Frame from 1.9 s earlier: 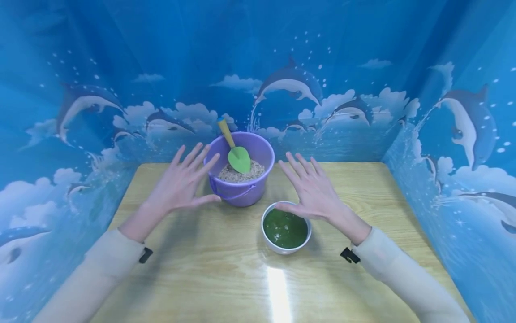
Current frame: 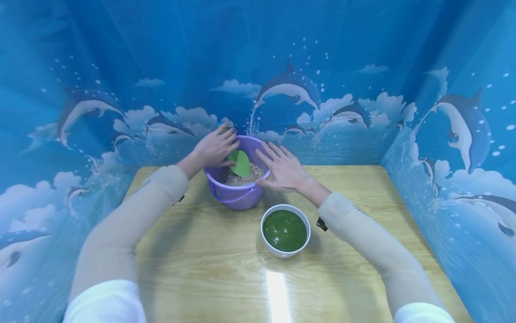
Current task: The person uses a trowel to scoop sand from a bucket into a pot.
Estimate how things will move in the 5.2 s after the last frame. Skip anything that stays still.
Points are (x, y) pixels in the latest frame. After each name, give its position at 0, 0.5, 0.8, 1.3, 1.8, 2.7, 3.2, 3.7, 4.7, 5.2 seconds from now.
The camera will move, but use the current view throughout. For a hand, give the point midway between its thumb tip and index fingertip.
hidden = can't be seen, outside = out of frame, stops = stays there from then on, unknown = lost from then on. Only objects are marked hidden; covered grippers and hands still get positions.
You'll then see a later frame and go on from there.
green toy trowel with yellow handle: (237, 158) (236, 159) (235, 159) (233, 160) (233, 159) (226, 150) (227, 154) (230, 157) (233, 162) (237, 168)
left hand: (236, 154) (232, 154) (228, 152) (226, 149) (224, 147) (218, 137) (223, 144) (224, 148) (230, 155) (234, 160)

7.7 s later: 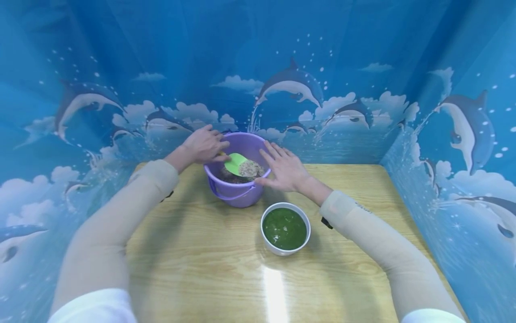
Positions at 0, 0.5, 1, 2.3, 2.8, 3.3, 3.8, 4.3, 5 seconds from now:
green toy trowel with yellow handle: (235, 163) (231, 160) (228, 160) (230, 162) (235, 166) (244, 172) (253, 186) (261, 200) (264, 209)
left hand: (226, 155) (221, 152) (218, 152) (218, 153) (222, 158) (230, 166) (243, 176) (252, 189) (254, 199)
right hand: (256, 164) (257, 164) (257, 164) (268, 171) (278, 186) (287, 205) (289, 217) unknown

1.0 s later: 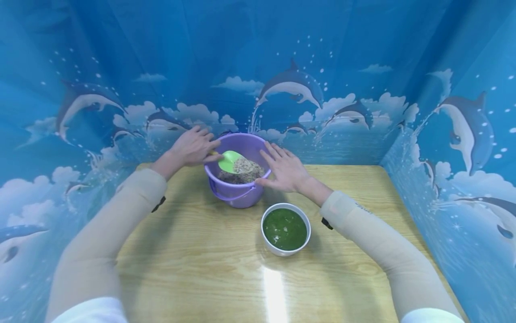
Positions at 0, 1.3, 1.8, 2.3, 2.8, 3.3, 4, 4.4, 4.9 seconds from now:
green toy trowel with yellow handle: (229, 161) (231, 162) (235, 167) (245, 173) (254, 187) (261, 201) (265, 210) (266, 213) (271, 212)
left hand: (218, 153) (219, 154) (223, 158) (231, 166) (243, 176) (253, 190) (255, 199) (257, 202) (262, 201)
right hand: (257, 164) (269, 171) (278, 187) (288, 205) (289, 218) unknown

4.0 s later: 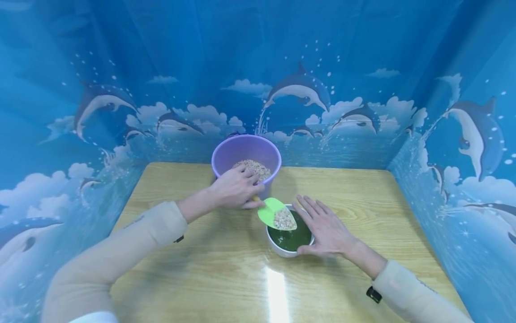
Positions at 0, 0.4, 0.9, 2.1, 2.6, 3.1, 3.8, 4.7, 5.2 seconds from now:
green toy trowel with yellow handle: (270, 210) (272, 214) (276, 213) (279, 215) (275, 215) (271, 214) (268, 208) (263, 204) (258, 195)
left hand: (260, 199) (263, 202) (268, 201) (274, 202) (270, 202) (267, 199) (265, 194) (260, 190) (250, 182)

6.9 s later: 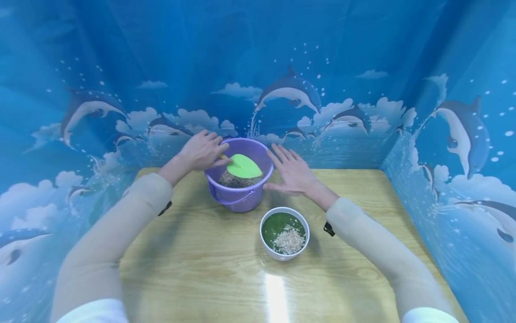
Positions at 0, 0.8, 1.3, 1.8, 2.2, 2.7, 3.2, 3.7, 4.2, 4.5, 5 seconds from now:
green toy trowel with yellow handle: (239, 165) (237, 166) (233, 165) (229, 164) (226, 161) (226, 159) (226, 160) (227, 161) (228, 163) (230, 164) (235, 169)
left hand: (226, 157) (227, 158) (224, 156) (219, 154) (218, 152) (218, 151) (216, 146) (216, 146) (218, 148) (220, 150) (226, 155)

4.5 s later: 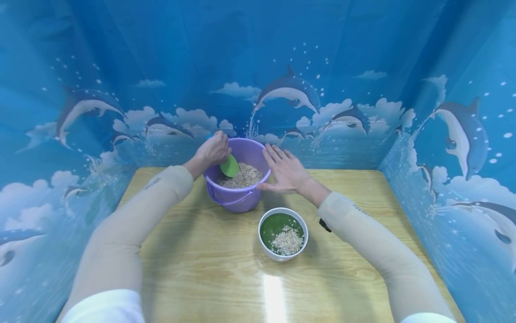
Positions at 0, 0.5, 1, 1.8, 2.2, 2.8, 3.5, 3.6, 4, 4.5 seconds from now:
green toy trowel with yellow handle: (228, 164) (234, 169) (235, 170) (236, 171) (242, 173) stops
left hand: (219, 149) (224, 155) (229, 163) (232, 165) (237, 169) stops

